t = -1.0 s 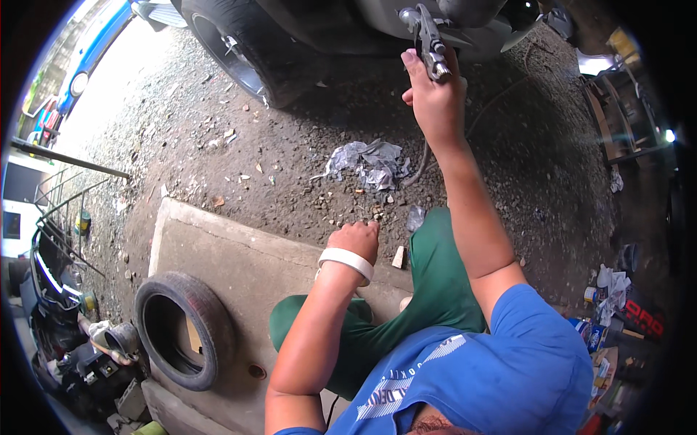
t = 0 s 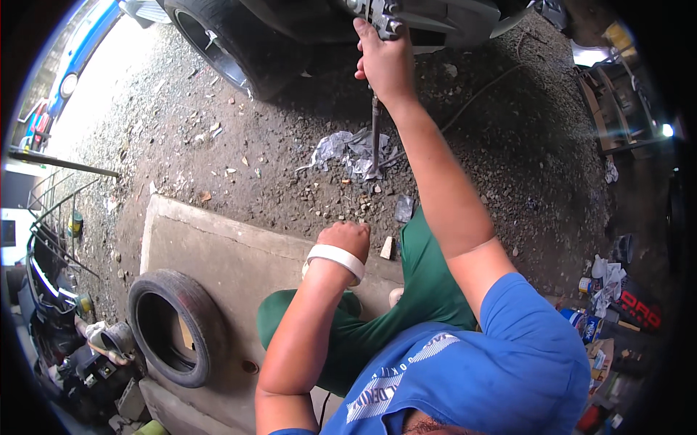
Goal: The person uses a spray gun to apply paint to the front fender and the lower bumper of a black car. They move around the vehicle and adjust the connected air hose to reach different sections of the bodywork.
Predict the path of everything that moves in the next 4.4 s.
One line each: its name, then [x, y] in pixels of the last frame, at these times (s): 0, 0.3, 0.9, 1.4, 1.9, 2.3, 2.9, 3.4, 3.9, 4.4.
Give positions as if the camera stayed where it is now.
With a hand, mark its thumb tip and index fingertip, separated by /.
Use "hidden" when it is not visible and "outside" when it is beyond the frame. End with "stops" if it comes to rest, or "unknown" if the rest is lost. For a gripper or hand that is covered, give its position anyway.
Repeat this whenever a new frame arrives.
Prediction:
metal spray gun with paint cup: [383, 15] [408, 57] [413, 63] [511, 82] [472, 47] [458, 50] [530, 63] [456, 15] outside [485, 11]
air hose: [376, 150] [399, 178] [415, 174] [451, 184] [466, 170] [452, 167] [472, 164] [470, 157] [424, 146] [475, 147]
left hand: [358, 236]/[356, 239] [359, 238]/[356, 240] [357, 251]/[353, 241] [357, 249]/[354, 234] [358, 245]/[355, 232] [357, 244]/[355, 231] [355, 244]/[355, 230] [358, 231]/[354, 232] [361, 239]/[358, 227] [354, 239]/[355, 226]
right hand: [355, 21]/[362, 28] [384, 73]/[397, 66] [400, 82]/[417, 77] [492, 85]/[497, 92] [459, 60]/[459, 70] [446, 63]/[456, 58] [510, 64]/[512, 69] [445, 28]/[446, 35] [346, 16]/[365, 3] [469, 18]/[479, 24]

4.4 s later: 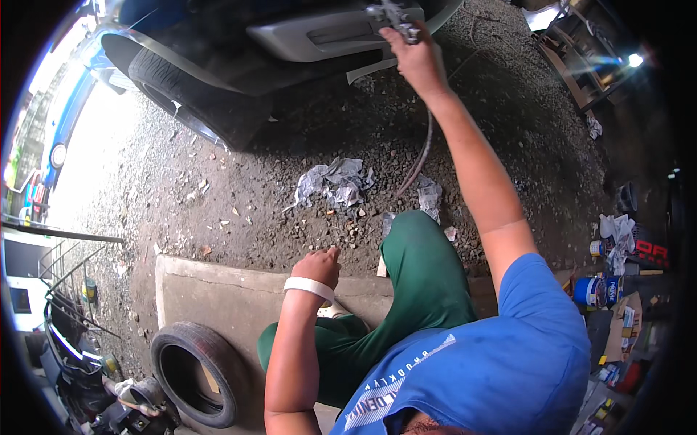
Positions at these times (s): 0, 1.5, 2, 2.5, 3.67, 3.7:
metal spray gun with paint cup: [396, 17] [354, 65] [439, 124] [438, 181] [655, 141] [654, 134]
air hose: [424, 154] [375, 184] [396, 208] [438, 144] [594, 104] [594, 99]
left hand: [336, 266]/[335, 255] [342, 257]/[341, 252] [342, 253]/[340, 240] [406, 253]/[409, 248] [643, 189]/[642, 192] [644, 183]/[643, 184]
right hand: [382, 31]/[396, 33] [338, 77]/[342, 86] [412, 136]/[419, 129] [422, 191]/[429, 180] [657, 147]/[648, 143] [657, 140]/[647, 137]

